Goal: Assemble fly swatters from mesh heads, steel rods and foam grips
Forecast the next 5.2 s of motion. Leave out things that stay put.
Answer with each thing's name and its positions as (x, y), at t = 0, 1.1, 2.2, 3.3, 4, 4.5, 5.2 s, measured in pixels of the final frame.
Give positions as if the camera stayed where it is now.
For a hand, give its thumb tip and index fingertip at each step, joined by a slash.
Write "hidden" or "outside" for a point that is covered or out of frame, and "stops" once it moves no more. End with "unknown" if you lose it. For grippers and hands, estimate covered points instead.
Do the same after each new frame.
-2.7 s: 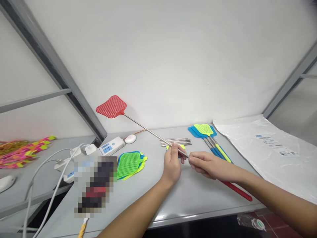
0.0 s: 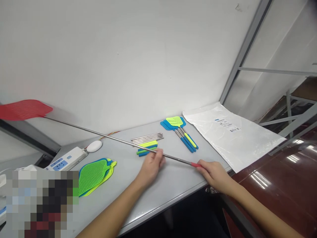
red fly swatter: (126, 143) (139, 150) (148, 155) (165, 156) (160, 151) (175, 139) (185, 128)
left hand: (164, 151)/(161, 163) (146, 144)/(149, 159) (101, 139)/(116, 146) (133, 140)/(140, 140) (142, 140)/(145, 139) (122, 140)/(134, 139) (143, 146)/(149, 151)
right hand: (196, 167)/(200, 174) (196, 167)/(203, 173) (194, 167)/(197, 173) (186, 168)/(190, 176) (173, 160)/(176, 167) (181, 150)/(178, 157) (188, 130)/(190, 135)

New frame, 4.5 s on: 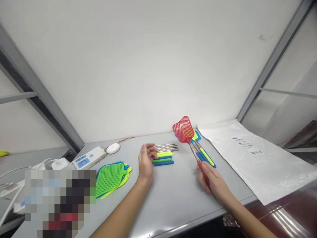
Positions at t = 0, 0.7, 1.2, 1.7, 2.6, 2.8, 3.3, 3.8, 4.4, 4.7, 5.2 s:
red fly swatter: (194, 152) (203, 142) (200, 146) stops
green mesh head: (110, 178) (110, 178) (110, 178) (110, 178) (117, 178) (119, 177) (139, 178) (160, 192) (159, 190) stops
telescopic steel rod: hidden hidden hidden hidden hidden hidden (158, 147) (162, 150) (168, 154) (160, 142) (144, 143)
left hand: (146, 145)/(155, 146) (165, 154)/(169, 160) (173, 161)/(172, 169) (174, 162)/(172, 171) (124, 181)/(124, 174) (127, 177)/(128, 174) (151, 172)/(150, 175) (181, 186)/(177, 187) (163, 160)/(161, 165) (154, 152)/(152, 161) (145, 146)/(151, 153)
right hand: (202, 164)/(197, 172) (206, 144)/(209, 150) (204, 148)/(205, 151) (204, 149)/(205, 149) (163, 144)/(163, 147) (161, 146)/(162, 149) (161, 144)/(161, 147) (168, 151)/(169, 150) (172, 152)/(173, 148) (177, 143)/(178, 145) (168, 166)/(172, 165)

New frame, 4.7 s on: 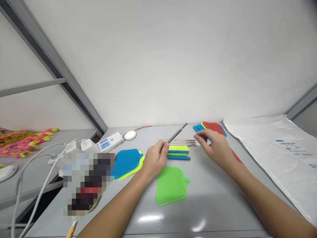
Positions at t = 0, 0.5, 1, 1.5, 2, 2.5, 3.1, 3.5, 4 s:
telescopic steel rod: (176, 134) (158, 133) (151, 134) (155, 138) (156, 139) (169, 142) (174, 146) (146, 139) (134, 140)
green foam grip: (177, 155) (177, 155) (177, 155) (177, 155) (177, 155) (179, 156) (185, 140) (175, 148) (168, 156)
left hand: (168, 145)/(165, 153) (158, 137)/(165, 145) (155, 136)/(161, 141) (160, 138)/(164, 145) (160, 138)/(162, 147) (175, 151)/(171, 162) (177, 155)/(179, 161) (148, 135)/(155, 146) (133, 136)/(146, 142)
right hand: (196, 138)/(196, 140) (183, 162)/(187, 161) (182, 166)/(184, 166) (183, 168)/(185, 169) (181, 164)/(183, 163) (185, 156)/(185, 156) (194, 142)/(194, 142) (187, 150)/(182, 150) (176, 158)/(175, 160)

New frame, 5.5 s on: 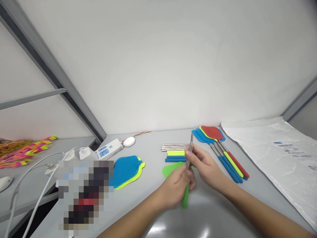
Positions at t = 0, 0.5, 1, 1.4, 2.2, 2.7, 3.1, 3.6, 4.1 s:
green mesh head: (174, 174) (180, 182) (178, 179) (178, 178) (175, 188) (175, 181) stops
telescopic steel rod: (190, 157) (204, 138) (205, 137) (206, 139) (195, 146) (195, 141) (176, 158) (164, 155) (160, 154)
green foam grip: (186, 192) (198, 156) (198, 155) (198, 156) (193, 164) (191, 164) (190, 165) (178, 166) (173, 168)
left hand: (190, 168)/(194, 183) (187, 167)/(189, 172) (192, 178)/(195, 180) (195, 183)/(200, 181) (194, 185)/(190, 190) (189, 176)/(188, 179) (169, 154)/(171, 161) (153, 144)/(163, 150) (155, 144)/(163, 156)
right hand: (187, 151)/(187, 159) (199, 140)/(203, 148) (202, 137)/(202, 143) (202, 139)/(201, 145) (193, 148)/(191, 154) (193, 148)/(191, 151) (180, 163)/(179, 162) (176, 166)/(180, 175) (172, 166)/(176, 179)

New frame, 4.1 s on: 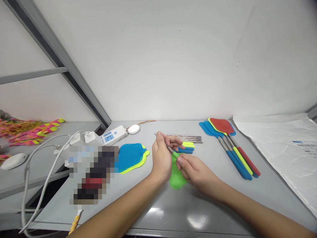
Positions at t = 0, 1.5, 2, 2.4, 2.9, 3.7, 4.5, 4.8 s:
green mesh head: (179, 171) (179, 171) (179, 171) (206, 183) (199, 176) (194, 183) (175, 182) (171, 177)
telescopic steel rod: (165, 143) (160, 136) (218, 144) (227, 138) (225, 138) (223, 138) (207, 147) (202, 148)
green foam grip: (180, 159) (175, 157) (212, 164) (214, 152) (213, 151) (211, 152) hidden hidden
left hand: (160, 133)/(169, 145) (152, 125)/(165, 135) (199, 148)/(202, 135) (220, 184)/(220, 173) (217, 189)/(215, 174) (211, 194)/(211, 176) (204, 174)/(191, 172) (200, 166)/(187, 162)
right hand: (177, 157)/(181, 170) (179, 166)/(186, 174) (214, 135)/(217, 151) (220, 126)/(228, 145) (217, 127)/(225, 146) (216, 130)/(219, 144) (201, 149)/(200, 150) (200, 147)/(199, 151)

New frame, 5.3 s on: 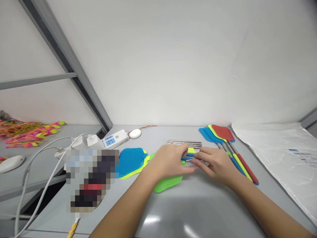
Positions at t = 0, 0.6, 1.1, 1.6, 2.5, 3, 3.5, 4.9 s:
green mesh head: (165, 173) (164, 172) (172, 144) (175, 144) (165, 138) (162, 131) (169, 130) (138, 111)
telescopic steel rod: (197, 159) (199, 160) (205, 153) (206, 152) (193, 145) (189, 146) (193, 152) (180, 155)
green foam grip: hidden (224, 156) (231, 156) (235, 158) (209, 152) (207, 157) (219, 185) (234, 215)
left hand: (195, 168)/(184, 159) (201, 177)/(185, 158) (170, 127)/(166, 124) (181, 138)/(183, 138) (166, 131)/(169, 131) (182, 137)/(191, 140) (186, 137)/(193, 144) (155, 122)/(161, 131)
right hand: (195, 162)/(196, 163) (191, 164)/(197, 168) (198, 151)/(198, 151) (200, 151)/(201, 155) (200, 149)/(199, 148) (196, 152)/(191, 150) (192, 154)/(196, 167) (187, 164)/(198, 181)

